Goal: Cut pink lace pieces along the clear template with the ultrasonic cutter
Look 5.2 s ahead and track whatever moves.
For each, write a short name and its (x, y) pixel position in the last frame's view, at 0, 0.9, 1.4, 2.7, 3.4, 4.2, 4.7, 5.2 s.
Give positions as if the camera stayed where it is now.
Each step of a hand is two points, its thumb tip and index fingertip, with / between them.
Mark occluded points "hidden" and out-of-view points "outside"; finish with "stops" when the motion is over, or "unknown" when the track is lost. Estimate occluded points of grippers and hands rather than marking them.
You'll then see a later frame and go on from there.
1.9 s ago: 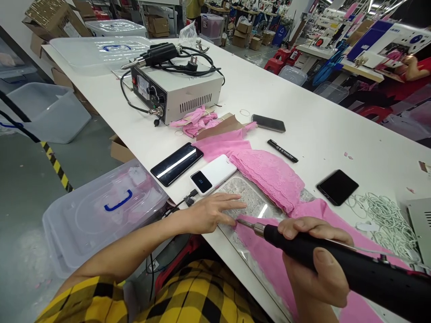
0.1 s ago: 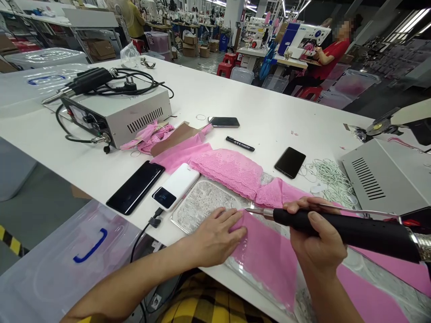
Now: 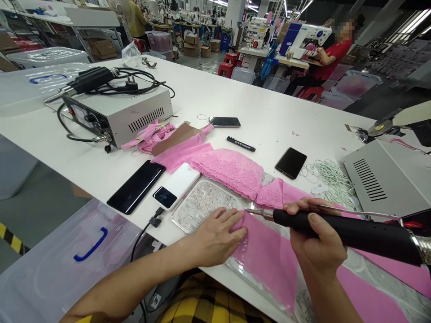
black handheld ultrasonic cutter: (342, 231) (368, 236) outside outside outside outside outside (412, 292)
left hand: (240, 240)/(243, 232) (239, 236)/(245, 228) (255, 253)/(263, 237) (289, 311)/(298, 291) (287, 320)/(296, 303) (286, 322)/(295, 306) (284, 319)/(291, 297) (245, 245)/(248, 227)
right hand: (309, 215)/(311, 204) (333, 218)/(333, 209) (425, 283)/(419, 266) outside outside outside outside (374, 267)/(378, 258)

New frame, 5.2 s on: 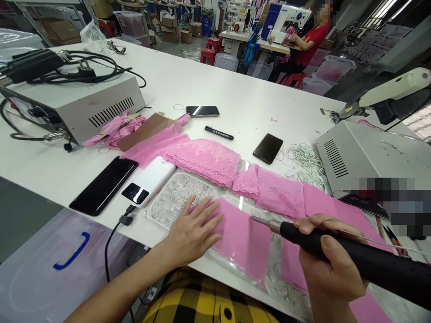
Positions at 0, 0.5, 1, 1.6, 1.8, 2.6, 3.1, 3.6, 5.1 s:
black handheld ultrasonic cutter: (350, 256) (344, 249) (321, 234) (304, 224) (286, 218) (267, 215) (254, 216) (315, 231) outside
left hand: (219, 233)/(223, 215) (218, 234)/(220, 217) (203, 233)/(209, 216) (197, 237)/(202, 219) (190, 242)/(197, 224) (184, 249)/(190, 229) (179, 252)/(187, 234) (187, 252)/(197, 241) (349, 309)/(347, 275)
right hand: (324, 238)/(327, 229) (320, 235)/(322, 228) (289, 216)/(292, 209) (283, 211)/(286, 204) (264, 206)/(268, 199) (248, 204)/(252, 198) (234, 207)/(238, 202) (293, 217)/(294, 205) outside

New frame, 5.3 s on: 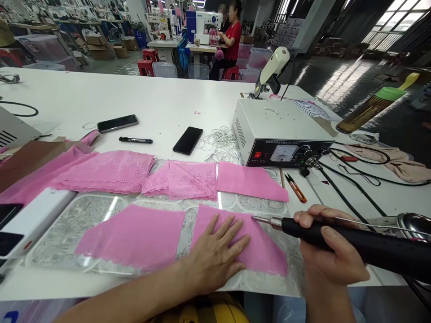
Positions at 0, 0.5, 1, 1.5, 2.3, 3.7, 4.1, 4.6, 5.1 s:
black handheld ultrasonic cutter: (350, 242) (355, 242) (348, 243) (345, 242) (349, 242) (392, 275) (400, 288) (413, 294) outside
left hand: (247, 266)/(250, 236) (247, 267)/(249, 237) (248, 268)/(250, 237) (257, 270)/(258, 237) (257, 267)/(258, 236) (255, 265)/(258, 235) stops
right hand: (327, 233)/(327, 217) (325, 231)/(327, 217) (324, 233)/(326, 218) (323, 232)/(325, 219) (321, 231)/(323, 219) (355, 255)/(355, 243) (371, 273)/(370, 258) (365, 269)/(366, 257) (414, 309)/(411, 290)

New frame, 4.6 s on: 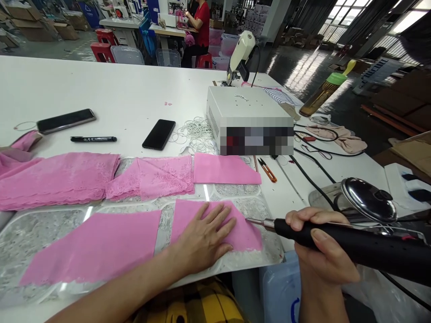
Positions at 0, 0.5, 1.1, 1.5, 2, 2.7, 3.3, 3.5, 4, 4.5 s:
black handheld ultrasonic cutter: (347, 244) (365, 262) (374, 273) (370, 274) (318, 245) (276, 216) (259, 212) (250, 212) (238, 209) (216, 203)
left hand: (233, 247)/(235, 220) (233, 246)/(236, 220) (233, 246)/(236, 220) (234, 246)/(236, 220) (237, 254)/(236, 222) (184, 257)/(187, 229) (181, 263)/(183, 234) (178, 269)/(182, 238) (179, 276)/(179, 245) (173, 292)/(175, 260)
right hand: (315, 232)/(316, 222) (348, 256)/(346, 241) (356, 262)/(353, 249) (352, 264)/(349, 253) (330, 243)/(336, 230) (256, 209)/(257, 198) (243, 207)/(243, 196) (229, 206)/(231, 195) (225, 205)/(225, 194) (199, 199)/(200, 189)

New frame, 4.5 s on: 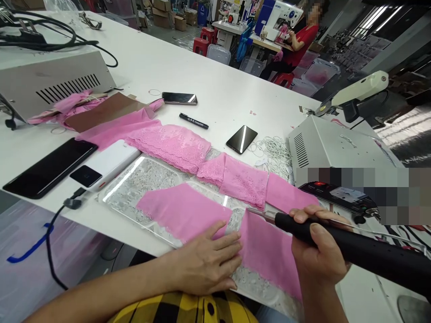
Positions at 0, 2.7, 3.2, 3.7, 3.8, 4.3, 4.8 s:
black handheld ultrasonic cutter: (347, 247) hidden (362, 309) stops
pink lace fabric piece: (273, 253) (270, 247) (277, 248) (199, 232) (198, 232) (194, 230) (195, 222)
left hand: (240, 288)/(242, 259) (316, 312)/(306, 303) (314, 265)/(311, 258) (165, 201)/(161, 204) (165, 202)/(163, 203) (160, 210)/(158, 210) (156, 204)/(154, 204)

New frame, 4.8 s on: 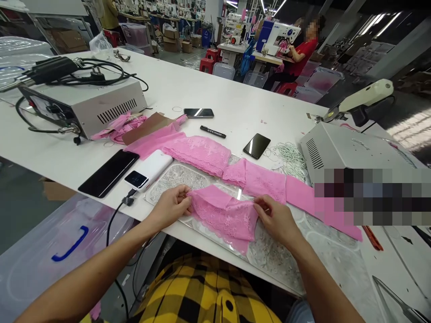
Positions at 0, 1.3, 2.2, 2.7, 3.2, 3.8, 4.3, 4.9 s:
pink lace fabric piece: (221, 208) (217, 205) (216, 212) (218, 215) (236, 211) (199, 151) stops
pink lace fabric piece: (226, 217) (225, 217) (225, 222) (223, 219) (239, 214) (201, 153) stops
left hand: (196, 199)/(192, 200) (189, 196)/(189, 201) (182, 201)/(183, 202) (180, 212)/(184, 209) (188, 182)/(187, 186) (171, 145)/(170, 149) (212, 172)/(213, 172) (249, 193)/(251, 191)
right hand: (255, 203)/(255, 205) (252, 238)/(258, 251) (243, 256)/(243, 252) unknown

